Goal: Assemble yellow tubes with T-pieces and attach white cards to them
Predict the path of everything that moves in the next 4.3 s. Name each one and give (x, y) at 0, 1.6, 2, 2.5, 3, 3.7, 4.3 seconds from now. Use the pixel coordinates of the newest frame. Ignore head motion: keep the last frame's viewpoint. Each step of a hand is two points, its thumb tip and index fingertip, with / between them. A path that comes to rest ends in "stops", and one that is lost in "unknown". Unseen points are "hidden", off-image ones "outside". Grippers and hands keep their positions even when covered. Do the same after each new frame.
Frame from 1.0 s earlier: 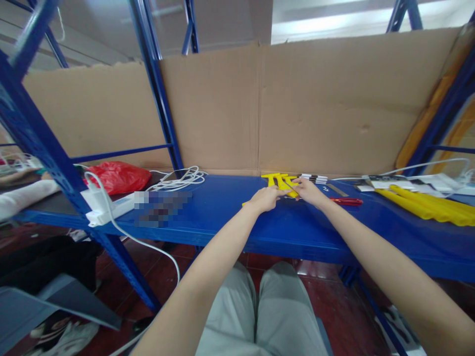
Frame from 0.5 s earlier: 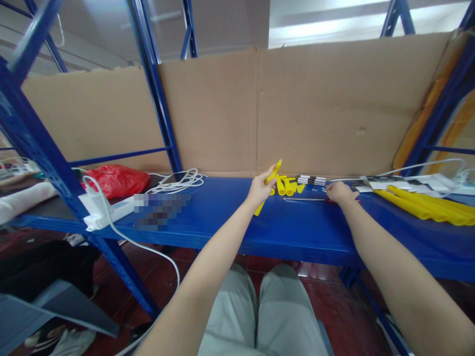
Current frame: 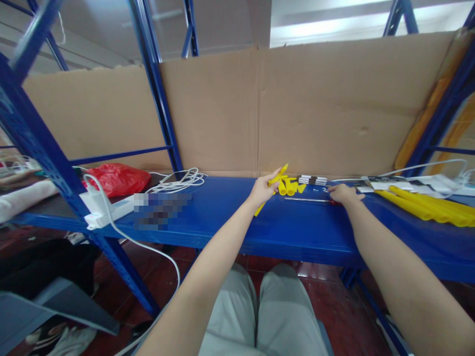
yellow tube with T-piece: (269, 189) (269, 202) (270, 202) stops
left hand: (279, 184)/(283, 169) (279, 192)/(278, 179) (281, 193)/(280, 182) (283, 197)/(284, 185) (284, 198)/(285, 185) (287, 196)/(290, 183) (285, 194)/(287, 179)
right hand: (329, 193)/(324, 190) (327, 186)/(327, 185) (298, 181)/(296, 184) (289, 184)/(290, 187) (289, 185)/(291, 186) (290, 181)/(294, 188) (288, 178)/(292, 187)

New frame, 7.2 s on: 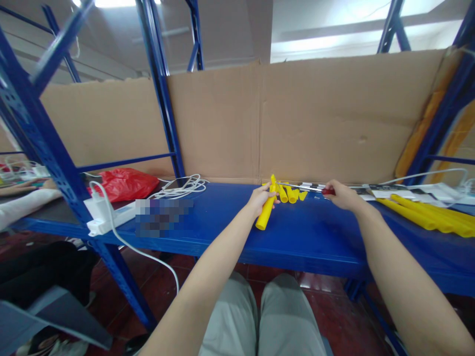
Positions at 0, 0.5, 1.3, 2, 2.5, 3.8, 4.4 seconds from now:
yellow tube with T-piece: (268, 206) (268, 206) (267, 206) (261, 205) (258, 206) stops
red-handled screwdriver: (317, 190) (317, 190) (317, 190) (309, 193) (301, 193) stops
left hand: (275, 194)/(269, 181) (275, 195)/(271, 181) (274, 194)/(270, 182) (269, 194)/(264, 181) (265, 197)/(259, 184) (262, 197)/(258, 184) (261, 197)/(258, 184)
right hand: (325, 194)/(324, 190) (325, 194)/(324, 190) (323, 193)/(323, 190) (317, 198)/(318, 196) (310, 199)/(311, 198) (306, 197)/(307, 195) (305, 197)/(310, 199)

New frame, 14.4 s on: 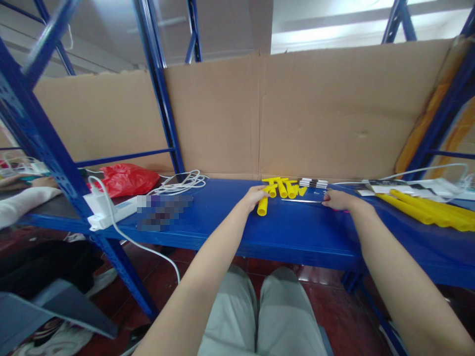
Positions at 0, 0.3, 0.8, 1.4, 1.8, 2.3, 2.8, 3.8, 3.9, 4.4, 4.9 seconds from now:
white and black card: hidden hidden hidden hidden hidden hidden (315, 181) (315, 181) (315, 181) (312, 180) (312, 170)
left hand: (271, 196)/(267, 185) (270, 198)/(269, 187) (267, 195)/(265, 185) (260, 192)/(262, 186) (259, 192)/(263, 185) (261, 192)/(265, 184) (265, 191)/(266, 182) (269, 194)/(268, 183) (269, 194)/(267, 183) (269, 194)/(267, 184) (264, 193)/(266, 185)

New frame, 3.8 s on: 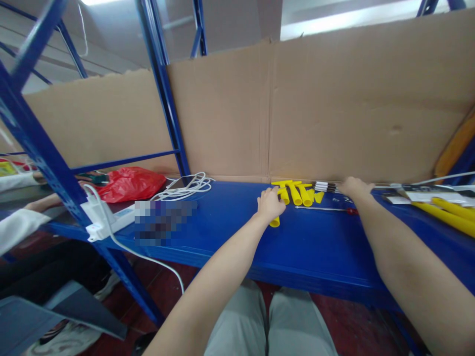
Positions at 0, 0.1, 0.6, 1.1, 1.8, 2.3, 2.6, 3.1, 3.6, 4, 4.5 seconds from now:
yellow tube with T-piece: (275, 215) (274, 215) (275, 215) (275, 211) (275, 208) (269, 202) (266, 199) (257, 191) stops
white and black card: (332, 184) (332, 184) (330, 183) (330, 172) (323, 171) (301, 178) (290, 182) (288, 184) (295, 186) (297, 188) (290, 191)
left hand: (281, 200)/(279, 187) (280, 200)/(278, 187) (280, 200)/(278, 188) (275, 199)/(277, 189) (279, 203)/(274, 197) (274, 194)/(274, 193) (270, 191)/(271, 189) (255, 189)/(254, 183) (252, 186)/(246, 182) (249, 185)/(240, 183) (255, 183)/(243, 181)
right hand: (333, 182)/(338, 184) (333, 183)/(340, 186) (333, 183)/(340, 181) (336, 172)/(346, 168) (329, 176)/(340, 173) (304, 190)/(307, 181) (299, 193)/(299, 186) (298, 189)/(300, 186) (305, 183)/(308, 184) (307, 183)/(309, 184) (300, 185)/(301, 185)

